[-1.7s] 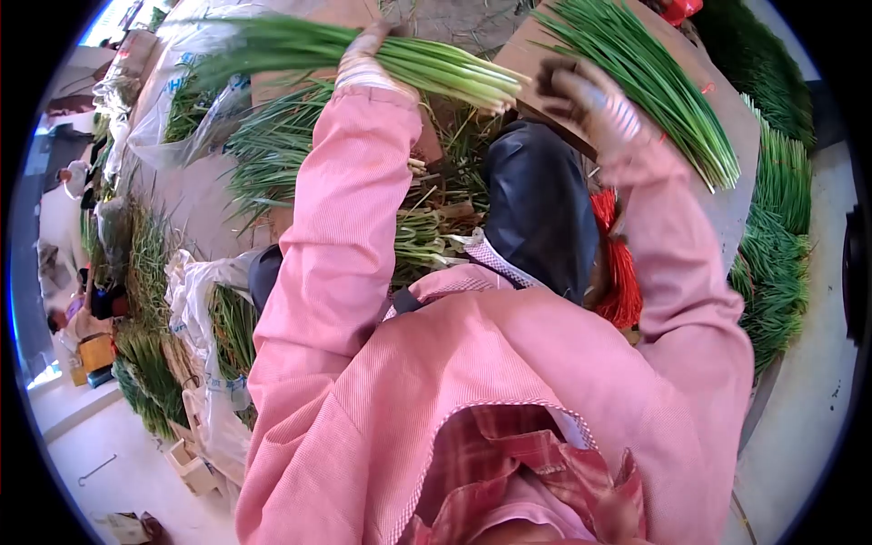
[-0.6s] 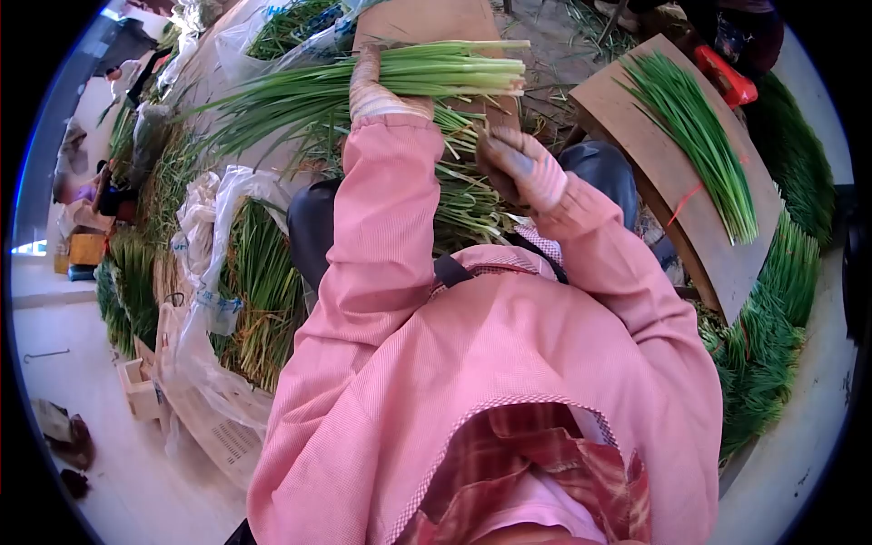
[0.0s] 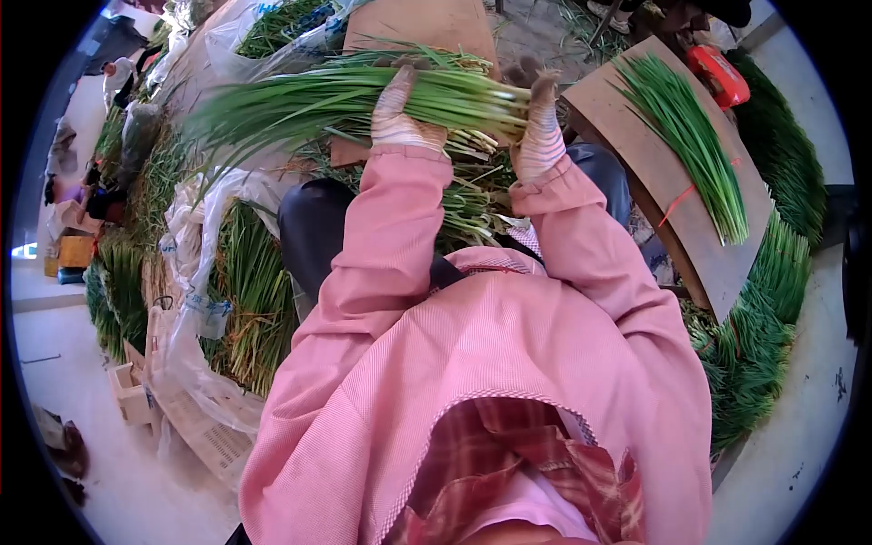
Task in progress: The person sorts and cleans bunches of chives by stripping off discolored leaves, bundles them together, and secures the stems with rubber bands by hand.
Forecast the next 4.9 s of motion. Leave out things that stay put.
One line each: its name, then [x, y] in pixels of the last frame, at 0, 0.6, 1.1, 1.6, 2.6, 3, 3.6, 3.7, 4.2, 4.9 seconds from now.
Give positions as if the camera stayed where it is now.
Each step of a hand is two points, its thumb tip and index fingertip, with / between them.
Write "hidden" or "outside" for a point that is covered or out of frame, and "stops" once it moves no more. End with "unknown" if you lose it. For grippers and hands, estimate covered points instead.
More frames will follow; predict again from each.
bunch of cleaned chives: [375, 102] [400, 79] [481, 54] [596, 201] [595, 206] [597, 211] [597, 203] [595, 202] [585, 204] [705, 130]
left hand: [400, 70]/[379, 62] [491, 76]/[467, 61] [564, 89]/[555, 80] [452, 105]/[437, 101] [530, 193]/[524, 174] [445, 128]/[445, 149] [551, 167]/[547, 148] [541, 164]/[522, 162] [527, 209]/[541, 179] [477, 226]/[484, 213]
right hand: [573, 91]/[534, 69] [571, 107]/[570, 83] [563, 121]/[567, 108] [644, 297]/[644, 269] [642, 305]/[643, 277] [642, 294]/[640, 280] [648, 276]/[644, 270] [655, 273]/[648, 269] [651, 272]/[645, 267] [744, 225]/[756, 199]

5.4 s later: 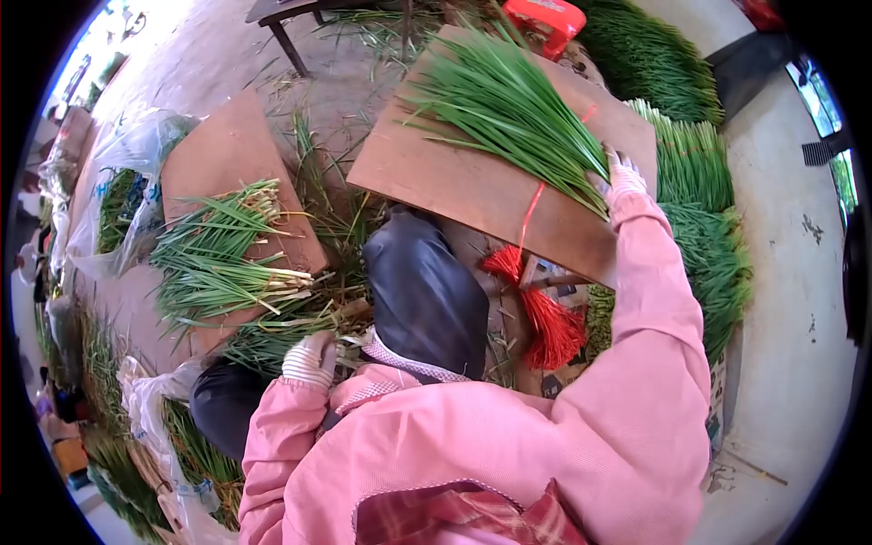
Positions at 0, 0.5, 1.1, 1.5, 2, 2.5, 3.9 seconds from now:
loose bunch of chives with yellowed stems: [225, 286] [225, 286] [225, 286] [225, 286] [222, 283] [235, 346] [259, 356]
bunch of chives with pale cut stems: [221, 223] [221, 223] [221, 223] [221, 223] [221, 223] [221, 223] [203, 237]
left hand: [333, 347]/[331, 335] [286, 336]/[273, 316] [306, 366]/[300, 350] [264, 326]/[259, 316] [269, 326]/[264, 317] [268, 328]/[278, 328] [278, 345]/[286, 352]
right hand: [589, 177]/[607, 143] [484, 171]/[478, 136] [277, 271]/[274, 258] [280, 279]/[269, 258] [268, 262]/[266, 249] [290, 353]/[271, 343] [259, 235]/[243, 197]

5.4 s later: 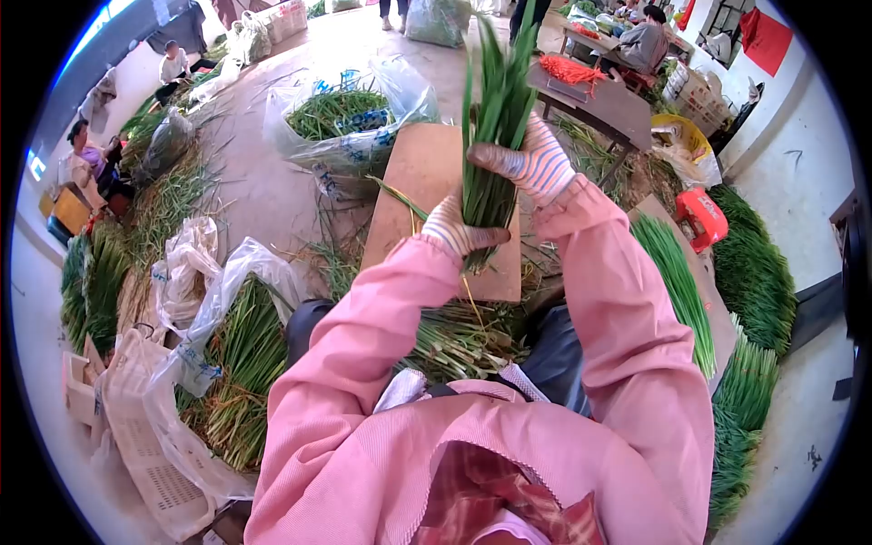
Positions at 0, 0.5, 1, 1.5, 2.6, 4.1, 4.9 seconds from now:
bunch of chives with pale cut stems: [493, 136] [508, 153] [513, 159] [453, 286] [414, 312] [388, 317] [411, 340]
stray chive leaves: [402, 200] [402, 200] [402, 200] [402, 200] [402, 200] [439, 230] hidden
left hand: [505, 233]/[491, 187] [507, 212]/[489, 162] [471, 226]/[492, 245] [456, 291]/[460, 289] [423, 368]/[420, 350] [404, 375]/[400, 373] [423, 416]/[417, 385]
right hand: [474, 156]/[480, 99] [478, 129]/[480, 122] [539, 85]/[536, 79] [479, 359]/[473, 338] [518, 211]/[510, 216] [432, 189]/[431, 174] [448, 312]/[441, 263]

